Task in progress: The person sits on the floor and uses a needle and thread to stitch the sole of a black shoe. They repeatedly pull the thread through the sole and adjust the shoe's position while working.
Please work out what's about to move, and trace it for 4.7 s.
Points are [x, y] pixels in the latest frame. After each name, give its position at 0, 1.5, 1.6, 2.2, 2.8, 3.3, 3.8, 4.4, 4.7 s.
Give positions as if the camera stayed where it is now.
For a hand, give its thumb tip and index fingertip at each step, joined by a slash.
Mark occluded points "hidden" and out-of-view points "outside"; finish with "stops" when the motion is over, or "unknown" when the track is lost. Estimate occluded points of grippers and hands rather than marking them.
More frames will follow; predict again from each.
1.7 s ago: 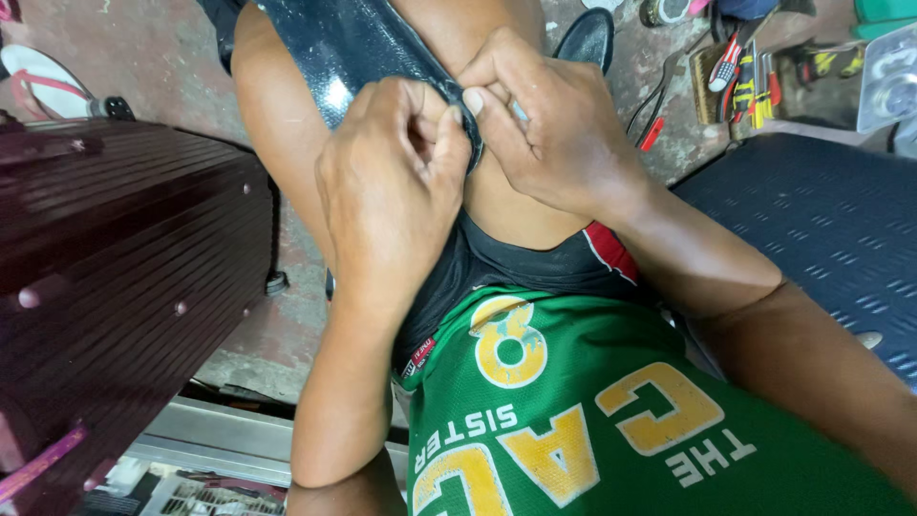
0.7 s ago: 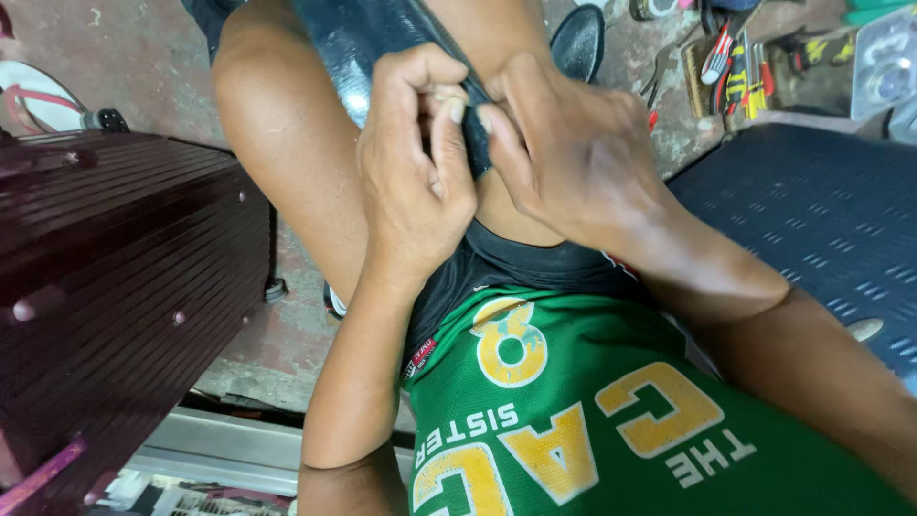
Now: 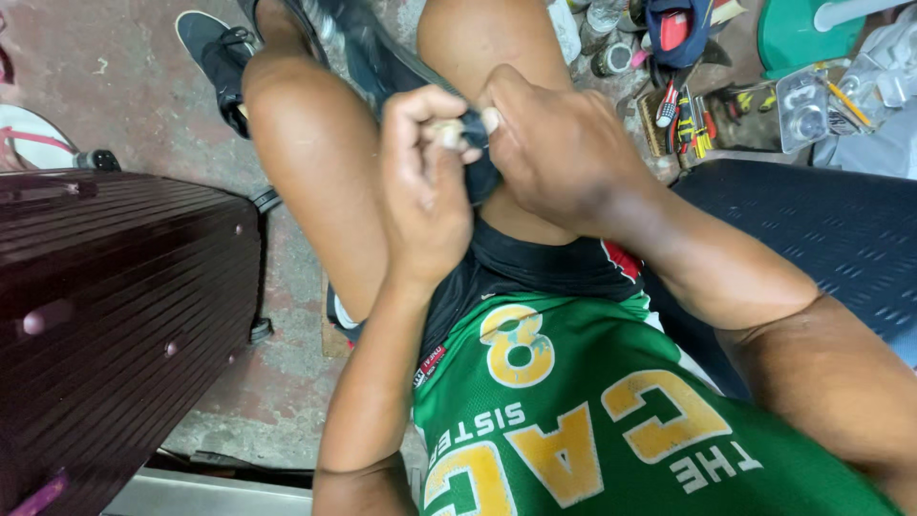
black shoe sole: [390, 72] [523, 177] [505, 188] [473, 191] [473, 156] [454, 166] [442, 202] [428, 147] [425, 185]
left hand: [451, 126]/[456, 103] [460, 90]/[455, 88] [453, 102]/[439, 61] [393, 146]/[439, 103] [370, 161]/[388, 144] [366, 129]/[383, 122] [375, 104]/[345, 144] [308, 117]/[317, 104] [335, 96]/[350, 125]
right hand: [486, 122]/[496, 111] [593, 94]/[552, 111] [596, 92]/[547, 103] [589, 79]/[532, 94] [621, 53]/[566, 78] [562, 95]/[569, 79] [456, 162]/[490, 164] [475, 121]/[494, 144] [444, 157]/[451, 117]

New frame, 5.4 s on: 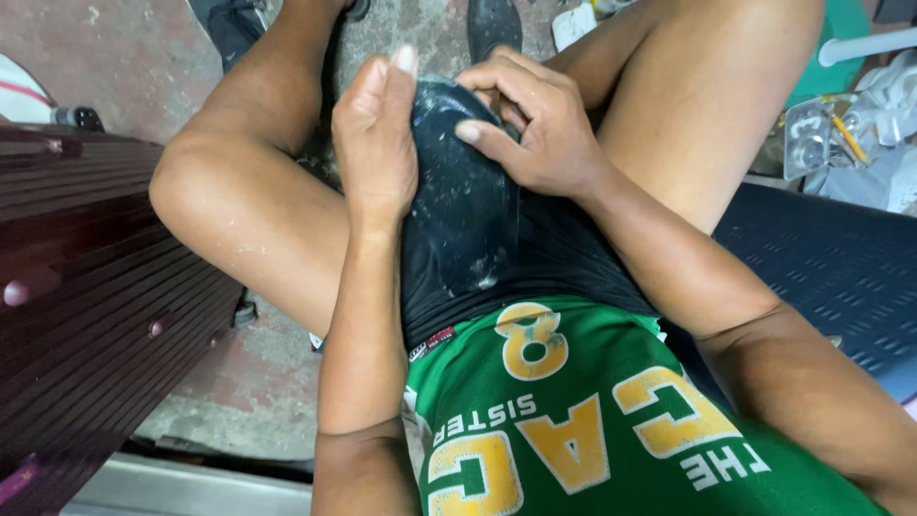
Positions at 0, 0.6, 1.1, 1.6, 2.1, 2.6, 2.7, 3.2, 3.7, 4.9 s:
black shoe sole: [458, 189] [476, 174] [479, 168] [498, 165] [506, 165] [507, 168] [508, 170] [511, 162] [534, 101] [510, 90]
left hand: [405, 54]/[397, 109] [436, 103]/[438, 100] [415, 63]/[415, 106] [467, 67]/[452, 75] [463, 52]/[464, 50] [496, 60]/[484, 49] [497, 61]/[484, 54] [493, 65]/[469, 68] [519, 34]/[511, 48] [663, 64]/[659, 36]
right hand: [467, 112]/[471, 100] [478, 92]/[496, 122] [481, 95]/[478, 97] [491, 80]/[501, 100] [500, 76]/[505, 102] [507, 77]/[505, 107] [510, 73]/[506, 103] [509, 71]/[521, 99] [547, 51]/[539, 53] [681, 26]/[670, 84]

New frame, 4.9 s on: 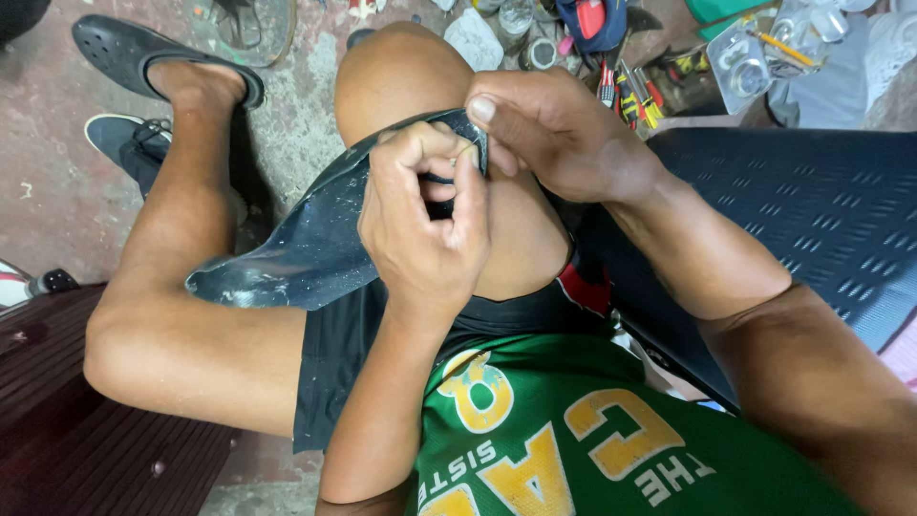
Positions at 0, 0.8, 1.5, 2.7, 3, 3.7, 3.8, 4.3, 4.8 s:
black shoe sole: [332, 222] [330, 230] [337, 246] [383, 228] [377, 265] [381, 249] [376, 245] [378, 258] [370, 221]
left hand: [471, 145]/[444, 136] [468, 154]/[447, 143] [456, 162]/[436, 158] [278, 204]/[301, 230] [209, 226]/[295, 258] [311, 213]/[314, 223] [325, 220]/[315, 210] [236, 212]/[326, 227] [299, 159]/[302, 197]
right hand: [474, 107]/[497, 149] [450, 126]/[481, 161] [460, 156]/[461, 153] [438, 131]/[443, 132] [385, 177]/[395, 190] [395, 125]/[370, 176] [394, 123]/[374, 171] [374, 129]/[368, 189] [371, 134]/[350, 142]

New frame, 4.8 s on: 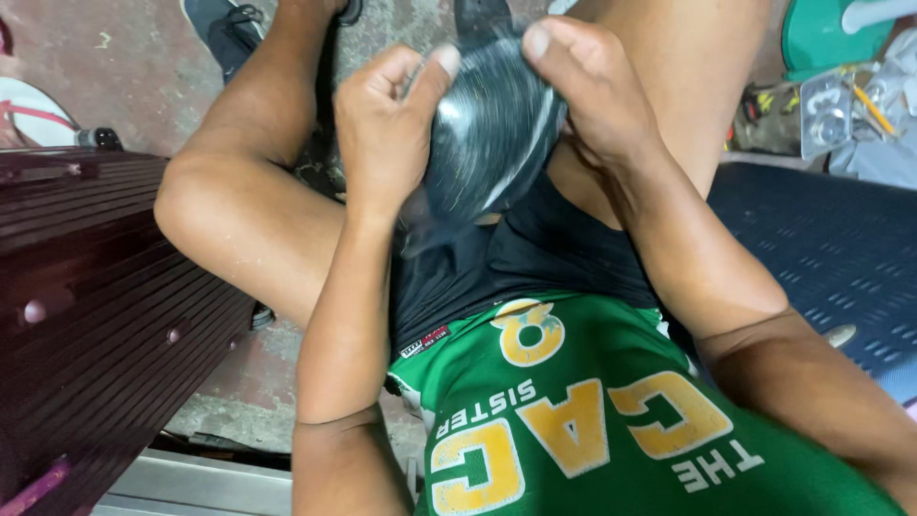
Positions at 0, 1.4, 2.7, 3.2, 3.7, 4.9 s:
black shoe sole: [484, 136] [411, 181] [413, 86] [407, 86] [395, 35] [345, 64]
left hand: [444, 50]/[427, 94] [434, 22]/[458, 65] [401, 100]/[395, 79] [374, 61]/[382, 60] outside [393, 34]/[342, 5]
right hand: [528, 42]/[492, 52] [400, 144]/[414, 139] [572, 62]/[560, 32] unknown

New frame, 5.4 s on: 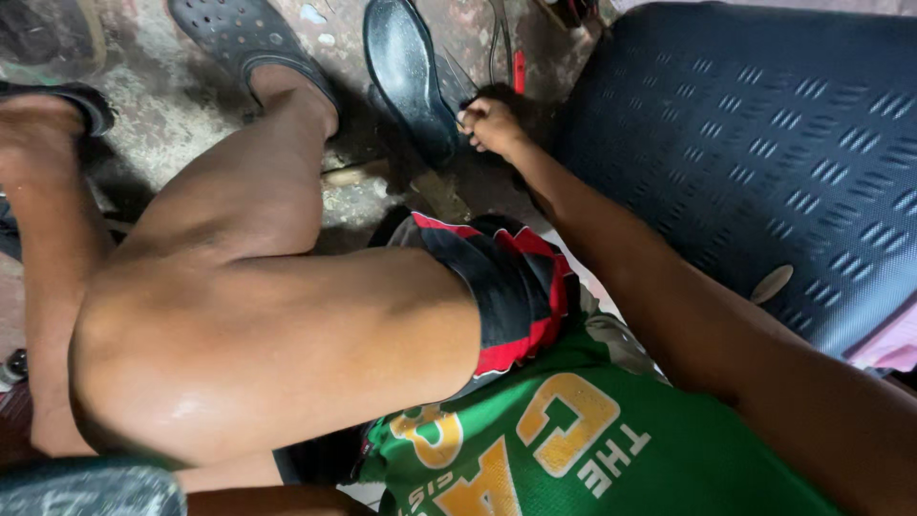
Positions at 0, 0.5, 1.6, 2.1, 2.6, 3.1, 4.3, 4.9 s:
black shoe sole: [79, 490] [23, 352] [54, 298] [45, 287] [13, 309] outside outside [65, 381]
small red tool: hidden hidden hidden [289, 15] [291, 14] [271, 159] hidden [203, 326]
left hand: [21, 409]/[8, 354] outside [79, 368]/[118, 272] [60, 365]/[102, 272] [43, 384]/[74, 277] outside [140, 319]/[99, 302] [124, 368]/[56, 377]
right hand: [449, 105]/[455, 116] [487, 121]/[484, 96] [316, 6]/outside outside outside [285, 154]/[258, 118] [191, 290]/[197, 278] [210, 336]/[213, 330]

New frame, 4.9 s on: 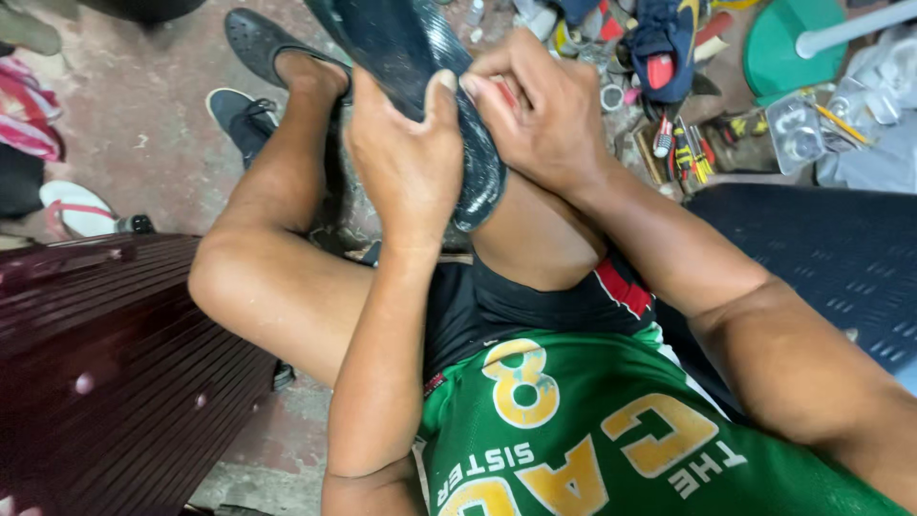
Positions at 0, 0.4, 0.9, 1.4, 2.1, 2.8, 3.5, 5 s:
black shoe sole: [415, 64] [435, 65] [448, 72] [464, 82] [470, 79] [469, 77] [480, 81] [490, 75]
small red tool: [509, 95] [508, 71] [525, 98] [540, 148] [535, 149] [528, 145] [544, 79] [548, 112]
left hand: [452, 82]/[414, 59] [454, 83]/[403, 42] [469, 85]/[404, 30] [475, 94]/[411, 31] [473, 92]/[403, 32] [464, 85]/[410, 34] [469, 98]/[413, 39] [484, 87]/[439, 25]
right hand: [497, 108]/[510, 101] [493, 89]/[503, 78] [506, 107]/[516, 107] [503, 104]/[526, 103] [502, 110]/[507, 101] [495, 117]/[513, 113] [546, 81]/[542, 91] [531, 97]/[540, 93]

